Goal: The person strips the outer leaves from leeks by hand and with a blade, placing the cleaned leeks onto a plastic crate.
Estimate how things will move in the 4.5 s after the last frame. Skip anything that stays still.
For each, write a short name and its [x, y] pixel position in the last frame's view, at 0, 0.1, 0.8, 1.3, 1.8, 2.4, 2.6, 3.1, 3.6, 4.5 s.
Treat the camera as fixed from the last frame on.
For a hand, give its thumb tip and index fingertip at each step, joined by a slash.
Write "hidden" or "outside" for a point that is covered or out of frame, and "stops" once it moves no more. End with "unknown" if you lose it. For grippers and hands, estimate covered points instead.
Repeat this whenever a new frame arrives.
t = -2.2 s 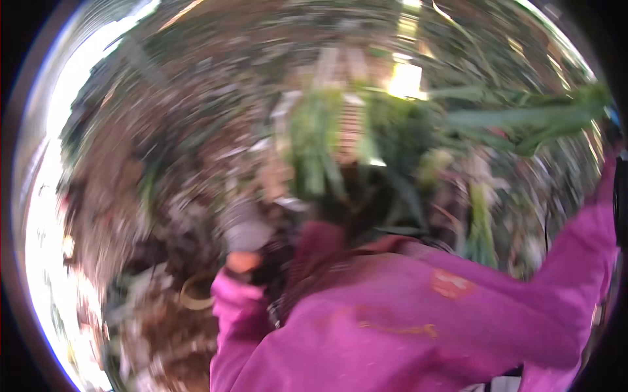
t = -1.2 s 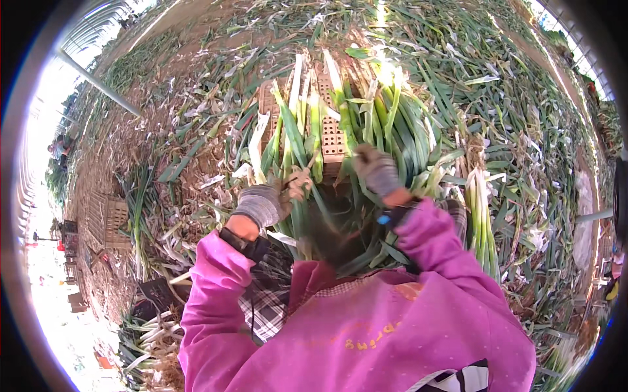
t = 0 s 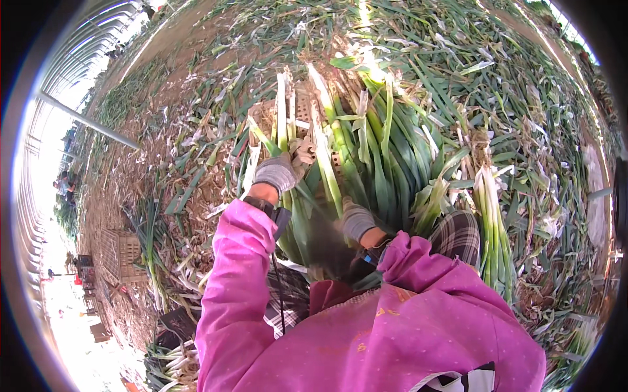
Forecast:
tan-handled blade tool: [303, 154] [300, 145] [289, 146] [304, 187] [266, 213] [284, 209] [288, 206] [294, 195] [290, 215] [294, 133]
bunch of long leeks: [309, 171] [309, 170] [296, 174] [317, 167] [303, 170] [321, 173] stops
left hand: [299, 163]/[285, 160] [299, 153]/[284, 150] [297, 150]/[296, 143] [294, 205]/[283, 191] [256, 237]/[248, 219] [272, 230]/[262, 214] [276, 230]/[266, 211] [286, 216]/[271, 204] [284, 236]/[270, 223] [292, 149]/[277, 147]
right hand: [337, 220]/[348, 197] [337, 223]/[347, 202] [334, 227]/[342, 212] [339, 196]/[338, 193] [296, 199]/[302, 194] [323, 189]/[326, 180] [325, 190]/[326, 182] [320, 194]/[325, 182] [320, 193]/[324, 184] [320, 204]/[322, 195]

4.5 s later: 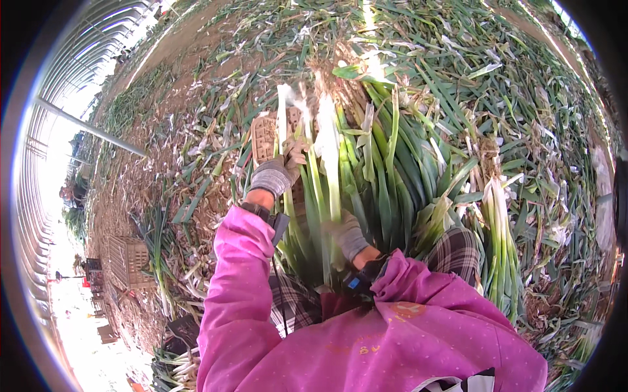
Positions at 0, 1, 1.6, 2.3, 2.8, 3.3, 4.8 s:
tan-handled blade tool: [295, 149] [266, 132] [250, 211] [232, 252] [286, 232] [270, 178] hidden
bunch of long leeks: [323, 191] [302, 196] [287, 196] [277, 194] [318, 213] [319, 207] [327, 216]
left hand: [293, 166]/[278, 163] [267, 138]/[260, 133] [254, 228]/[246, 214] [235, 274]/[224, 255] [280, 252]/[276, 236] [275, 186]/[257, 186] [298, 206]/[277, 196]
right hand: [323, 220]/[326, 211] [310, 236]/[311, 224] [282, 206]/[276, 202] [275, 199]/[274, 199] [322, 230]/[323, 224] [324, 235]/[325, 226] [348, 249]/[344, 229]

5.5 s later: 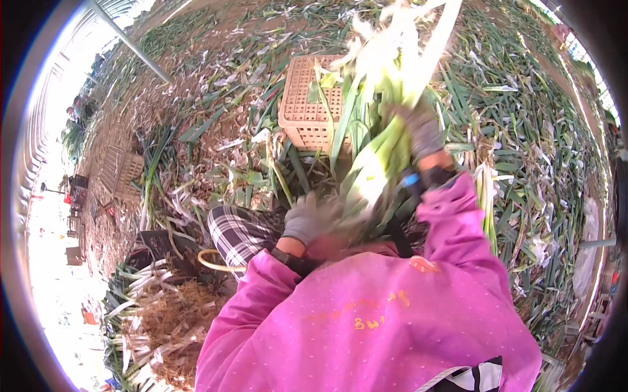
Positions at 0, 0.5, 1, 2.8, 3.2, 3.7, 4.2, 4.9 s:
tan-handled blade tool: hidden hidden [306, 179] [342, 124] [329, 96] [329, 100] [329, 110] [342, 123]
bunch of long leeks: [394, 132] [451, 189] [475, 218] [483, 200] stops
thick white-stemmed leek: hidden hidden hidden [358, 107] [356, 101] [355, 100] [317, 83] [317, 83]
left hand: [328, 209]/[315, 195] [333, 233]/[327, 232] [298, 201]/[299, 213] [341, 147]/[324, 121] [327, 109]/[316, 96] [321, 116]/[314, 96] [322, 131]/[312, 108] [327, 145]/[324, 121]

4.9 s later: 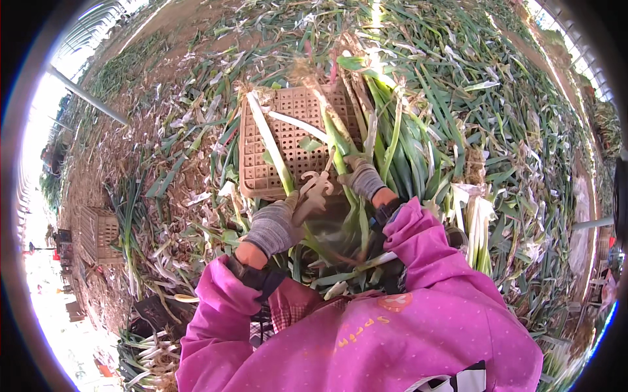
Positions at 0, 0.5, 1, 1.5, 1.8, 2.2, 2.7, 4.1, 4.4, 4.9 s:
tan-handled blade tool: [315, 190] [310, 167] [299, 156] [296, 121] [282, 135] [288, 131] [284, 138] [330, 203] [341, 217] [335, 203]
slender leek: [339, 157] [331, 157] [319, 164] [318, 162] [314, 163] [314, 165] [310, 164] [294, 164] stops
leek with green leaves: hidden hidden hidden hidden hidden hidden [373, 148] [373, 163] [379, 164] [369, 169]
left hand: [301, 224]/[294, 189] [302, 196]/[288, 169] [294, 186]/[279, 161] [293, 146]/[279, 131] [279, 161]/[265, 145] [283, 157]/[269, 140] [281, 163]/[268, 150] [317, 236]/[309, 205] [329, 251]/[326, 221] [330, 241]/[315, 207]
right hand: [338, 174]/[344, 155] [335, 183]/[342, 163] [327, 203]/[330, 184] [336, 218]/[337, 199] [335, 216]/[337, 196] [336, 221]/[338, 202] [331, 220]/[333, 200] [373, 191]/[374, 189] [376, 195]/[376, 192] [372, 201]/[372, 196]

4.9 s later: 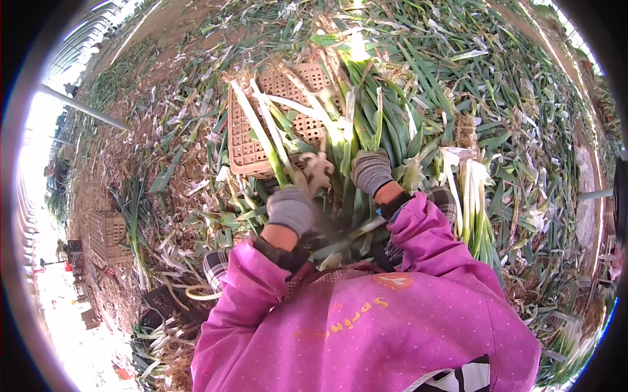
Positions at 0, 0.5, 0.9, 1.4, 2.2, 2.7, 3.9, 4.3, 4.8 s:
tan-handled blade tool: [316, 170] [314, 147] [306, 131] [283, 96] [304, 139] [306, 132] [296, 151] [311, 106] [312, 69]
leek with green leaves: [351, 137] [345, 127] [339, 124] [330, 121] [330, 124] [328, 123] [299, 99] stops
thin leek with green leaves: hidden hidden hidden hidden hidden hidden [317, 129] [332, 125] [337, 118]
left hand: [314, 207]/[298, 175] [316, 185]/[296, 155] [301, 162]/[285, 133] [286, 111]/[271, 104] [294, 169]/[281, 147] [295, 160]/[283, 131] [285, 182]/[275, 155] [305, 125]/[292, 115] [305, 85]/[296, 77]
right hand: [358, 168]/[358, 164] [338, 149]/[338, 128] [345, 145]/[342, 138] [348, 149]/[347, 143] [345, 144]/[354, 130] [330, 154]/[338, 135] [314, 147]/[317, 125] [332, 155]/[334, 132] [338, 163]/[341, 135]

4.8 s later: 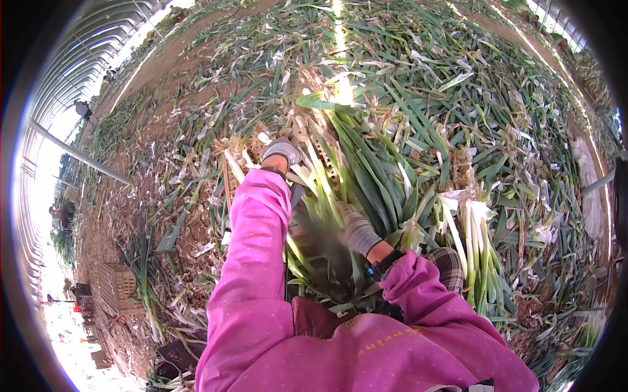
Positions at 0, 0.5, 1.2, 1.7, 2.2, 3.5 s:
tan-handled blade tool: [297, 132] [274, 180] [264, 194] [264, 180] [245, 214] [319, 183]
thick white-stemmed leek: [238, 174] [238, 174] [238, 174] [238, 174] [219, 209] [256, 211]
slender leek: [249, 163] [249, 163] [249, 163] [249, 163] [229, 201] [267, 206]
leek with green leaves: [286, 173] [286, 173] [286, 173] [286, 173] [235, 220] [269, 221]
thin leek with green leaves: [326, 188] [316, 191] [296, 181] [295, 180] [247, 220] [285, 199]
thick leafy leek: hidden hidden hidden hidden [319, 178] [338, 173]
left hand: [292, 150]/[283, 142] [276, 206]/[263, 188] [262, 221]/[254, 194] [268, 205]/[255, 191] [269, 227]/[245, 203] [318, 199]/[306, 186]
right hand: [334, 229]/[333, 201] [342, 227]/[339, 198] [311, 187]/[316, 168] [313, 190]/[312, 171] [283, 205]/[280, 189] [349, 210]/[350, 183]

